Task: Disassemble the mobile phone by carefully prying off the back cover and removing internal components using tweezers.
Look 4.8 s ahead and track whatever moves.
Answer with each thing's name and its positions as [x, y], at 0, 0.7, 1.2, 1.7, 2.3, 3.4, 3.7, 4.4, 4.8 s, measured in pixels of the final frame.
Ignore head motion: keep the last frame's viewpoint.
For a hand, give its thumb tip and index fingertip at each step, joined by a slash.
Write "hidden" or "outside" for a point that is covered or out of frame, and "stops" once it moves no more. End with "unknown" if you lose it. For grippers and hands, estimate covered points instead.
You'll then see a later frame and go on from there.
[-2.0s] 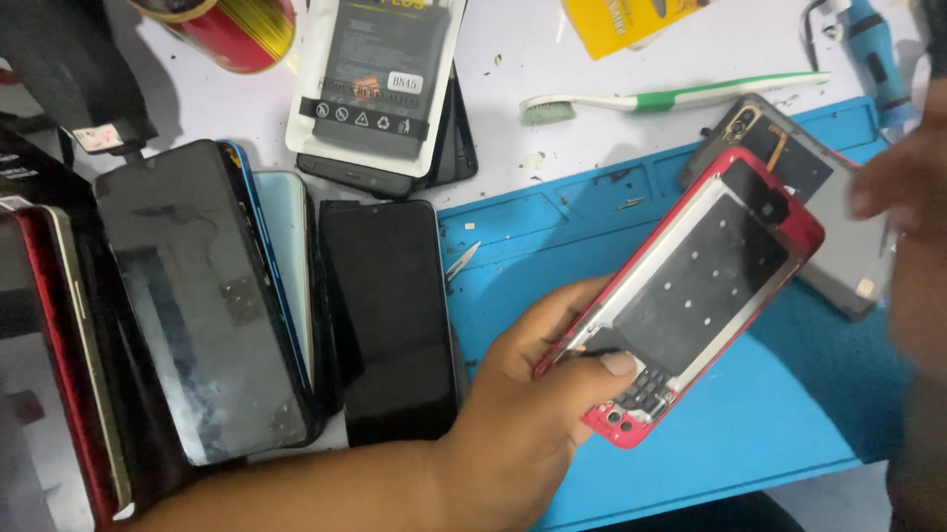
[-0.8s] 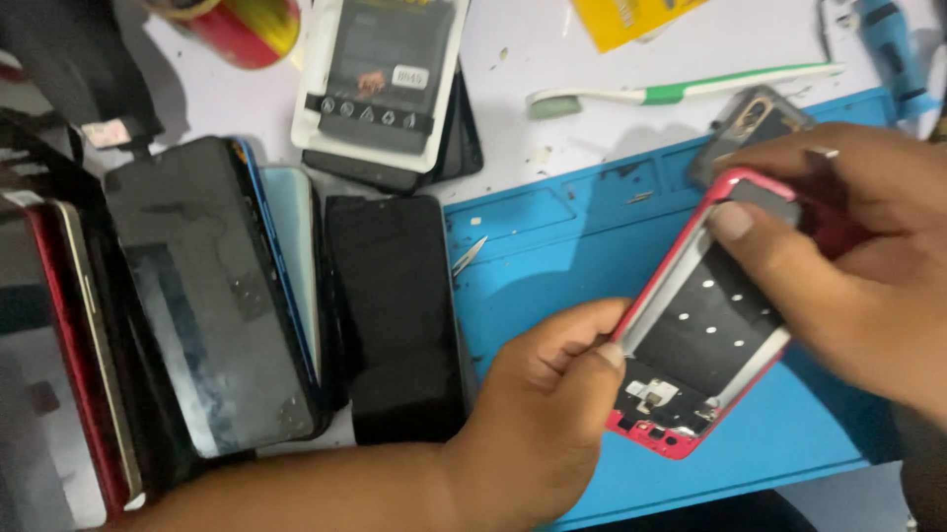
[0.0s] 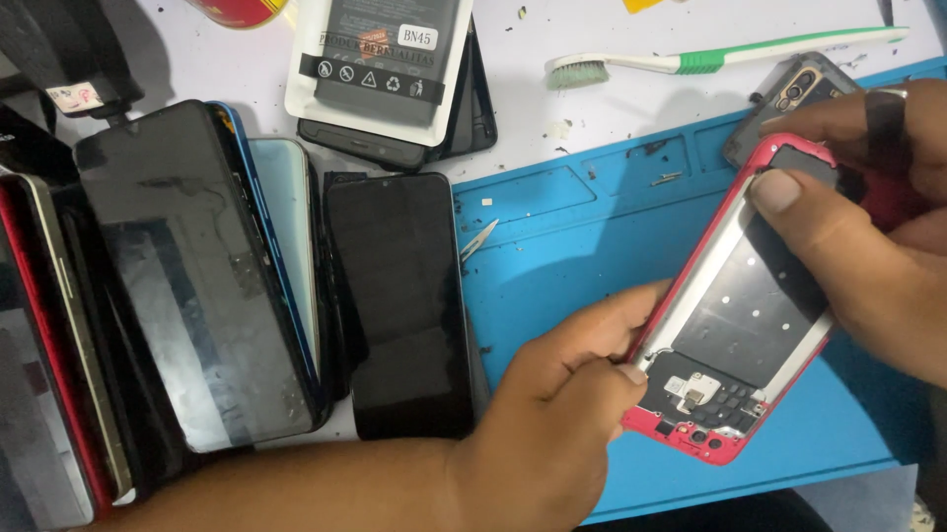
red phone with its back cover off: [747, 299] [742, 289] [751, 287] [773, 265] [708, 379] [686, 365] [684, 369] [686, 369] [673, 364]
curved metal tweezers: [886, 123] [913, 132] [911, 97] [896, 235] [884, 341] [803, 329] [824, 315] [825, 290] [721, 346]
left hand: [637, 371]/[723, 294] [639, 362]/[725, 299] [631, 372]/[666, 264] [664, 359]/[663, 269] [641, 355]/[609, 248] [715, 458]/[740, 399] [734, 421]/[744, 380] outside/[729, 484] [710, 488]/[759, 455]
right hand: [771, 184]/[780, 132] [764, 191]/[767, 143] [774, 163]/[786, 129] [866, 122]/[815, 140] [808, 360]/[827, 380] [794, 327]/[768, 317] [891, 299]/[862, 264] [846, 300]/[824, 269] [676, 351]/[688, 353]

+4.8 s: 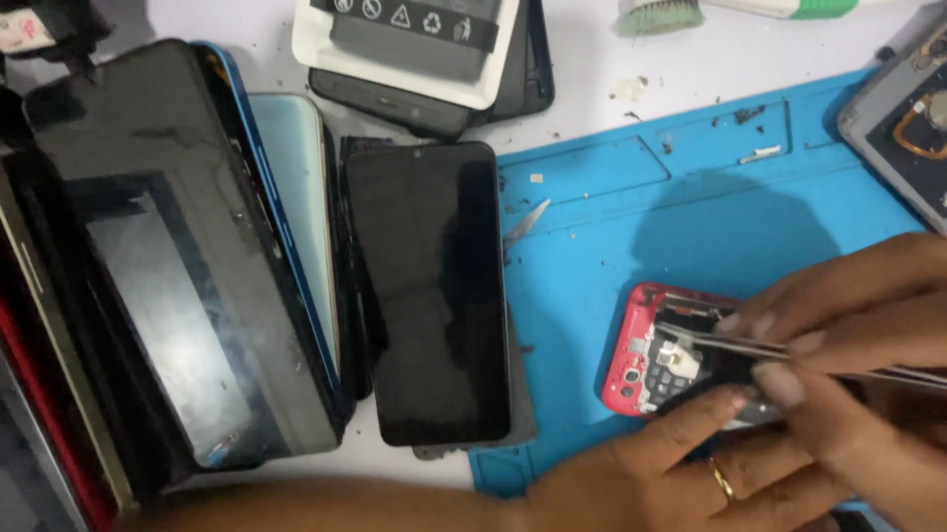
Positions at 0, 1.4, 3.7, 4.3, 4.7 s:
red phone with its back cover off: [740, 369] [728, 380] [731, 374] [721, 371] [719, 371]
curved metal tweezers: [821, 362] [799, 340] [851, 336] [856, 353] [835, 361]
left hand: [778, 510]/[844, 482] [763, 462]/[832, 426] outside/[856, 493] outside/[850, 502] outside/[850, 499]
right hand: [759, 363]/[778, 368] [756, 345]/[771, 351] [748, 319]/[755, 331] [735, 339]/[751, 349] [736, 357]/[736, 359]

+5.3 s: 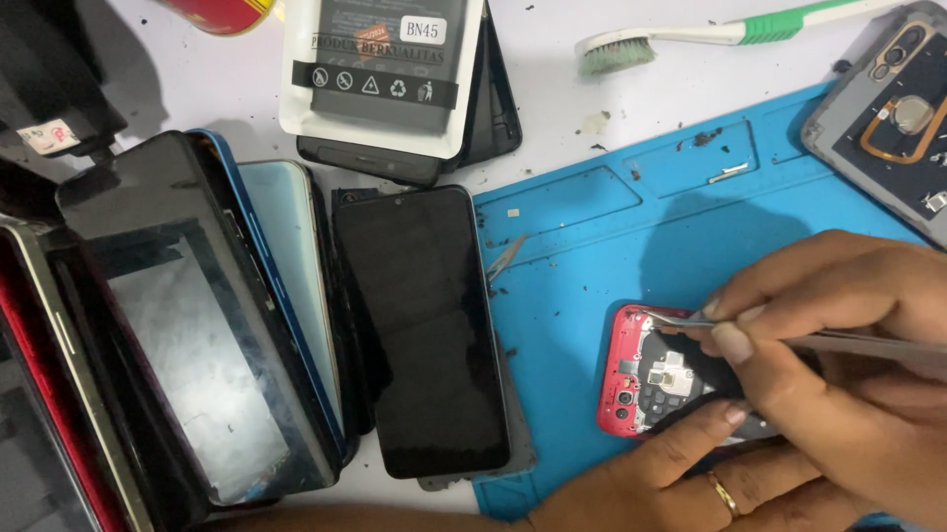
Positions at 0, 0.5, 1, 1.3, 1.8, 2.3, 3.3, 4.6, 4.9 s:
red phone with its back cover off: [722, 381] [722, 381] [753, 389] [790, 382] [863, 511] [735, 356] [705, 294] [714, 287] [728, 294]
curved metal tweezers: [814, 340] [819, 339] hidden hidden hidden [936, 456] [817, 519] [837, 524] [853, 498]
left hand: outside/[857, 500] outside/[860, 507] outside [781, 500]/[673, 324] outside/[892, 460] [744, 505]/[683, 295] [696, 409]/[681, 274] [720, 418]/[700, 272] [699, 418]/[699, 273]
right hand: [727, 335]/[748, 338] [749, 341]/[774, 332] [779, 494]/[795, 315] [790, 458]/[848, 351] [920, 460]/[887, 375] outside [718, 510]/[760, 516] [720, 496]/[750, 498] [754, 485]/[804, 488]

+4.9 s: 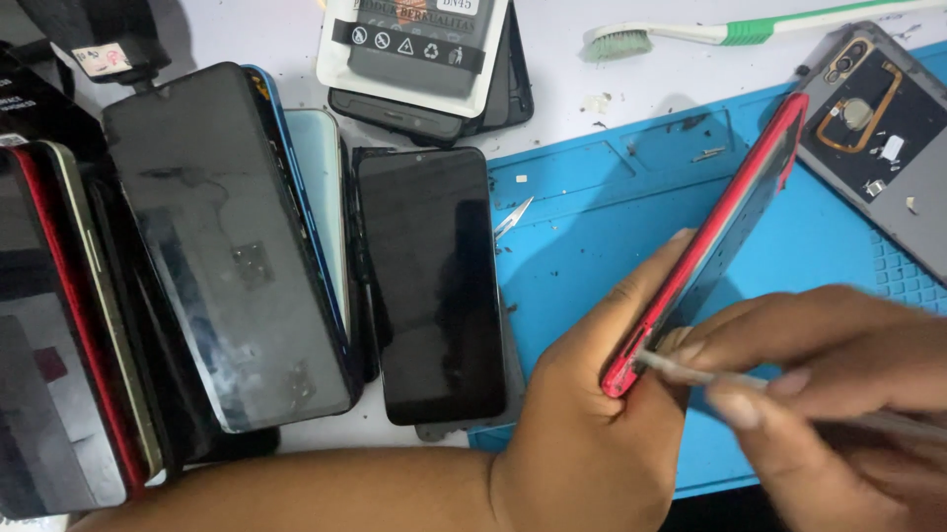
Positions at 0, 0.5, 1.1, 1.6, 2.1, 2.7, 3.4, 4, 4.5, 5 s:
curved metal tweezers: [806, 402] [825, 398] [818, 424] [821, 408] [816, 418] [819, 414] [816, 391] [824, 402] [820, 399] [815, 412]
left hand: [681, 352]/[684, 231] [706, 342]/[702, 238] [725, 366]/[704, 241] [667, 365]/[701, 243] [717, 372]/[705, 249] [713, 368]/[700, 245] [689, 354]/[705, 245] [687, 357]/[713, 246] [690, 352]/[718, 252] [707, 354]/[727, 263]
right hand: [726, 404]/[768, 395] [719, 383]/[772, 378] [690, 409]/[708, 418] [704, 403]/[732, 398] [690, 409]/[715, 404] [689, 399]/[716, 398] [691, 385]/[717, 370] [700, 395]/[732, 381] [687, 387]/[720, 376] [682, 387]/[696, 385]

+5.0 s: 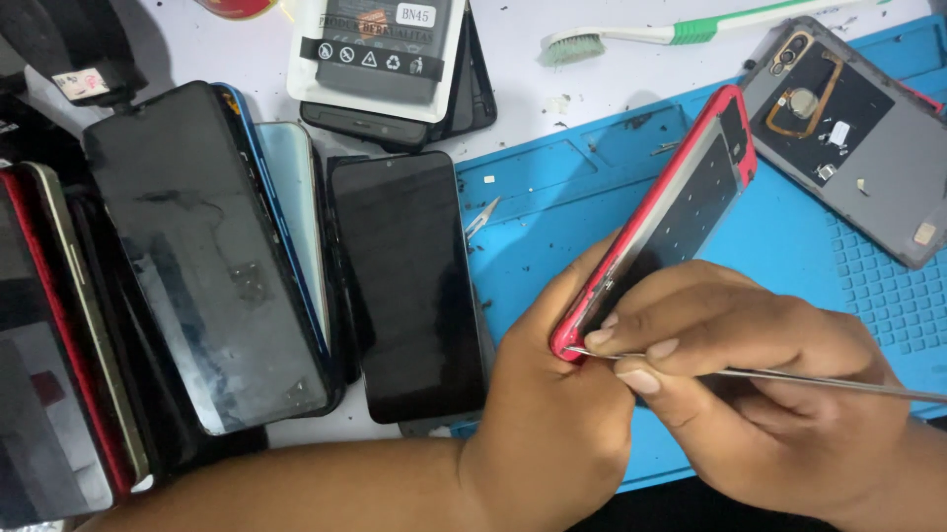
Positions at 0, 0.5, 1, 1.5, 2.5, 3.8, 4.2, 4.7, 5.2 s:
curved metal tweezers: [755, 375] [761, 371] [760, 362] [758, 358] [751, 391] [783, 342] [781, 338] [779, 370] [808, 321]
left hand: [655, 328]/[672, 242] [653, 324]/[671, 240] [641, 321]/[670, 236] [643, 318]/[663, 230] [661, 325]/[664, 249] [653, 300]/[676, 239] [651, 305]/[674, 224] [654, 318]/[671, 218] [671, 303]/[676, 213]
right hand: [637, 363]/[645, 357] [640, 359]/[654, 350] [647, 362]/[662, 345] [638, 354]/[652, 336] [634, 365]/[635, 359] [655, 329]/[676, 319] [649, 323]/[670, 315] [634, 343]/[656, 338] [668, 301]/[681, 293]

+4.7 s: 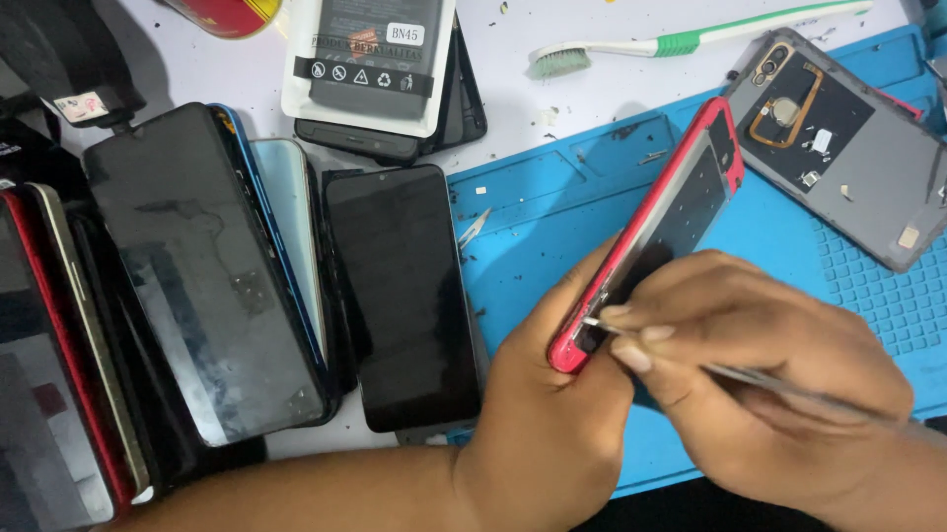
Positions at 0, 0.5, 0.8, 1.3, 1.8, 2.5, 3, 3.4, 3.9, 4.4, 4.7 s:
red phone with its back cover off: [653, 235] [654, 238] [660, 241] [662, 242] [667, 245] [672, 245] [681, 254] [676, 250] [676, 247] [678, 247] [678, 257]
curved metal tweezers: [761, 380] [788, 331] [784, 343] [788, 328] [806, 327] [818, 317] [813, 331] [826, 290] [817, 293] [826, 298] [823, 316]
left hand: [641, 329]/[657, 231] [656, 314]/[661, 226] [659, 317]/[661, 227] [657, 322]/[650, 228] [658, 325]/[661, 230] [657, 328]/[659, 232] [651, 347]/[656, 241] [661, 331]/[662, 237] [667, 325]/[668, 234] [669, 328]/[672, 236] [673, 339]/[676, 241]
right hand: [622, 354]/[642, 349] [655, 312]/[666, 304] [657, 341]/[664, 328] [657, 322]/[665, 318] [668, 306]/[682, 308] [748, 318]/[807, 292] [705, 343]/[743, 333] [701, 292]/[752, 299] [680, 305]/[725, 303] [678, 304]/[723, 308] [676, 336]/[698, 328]

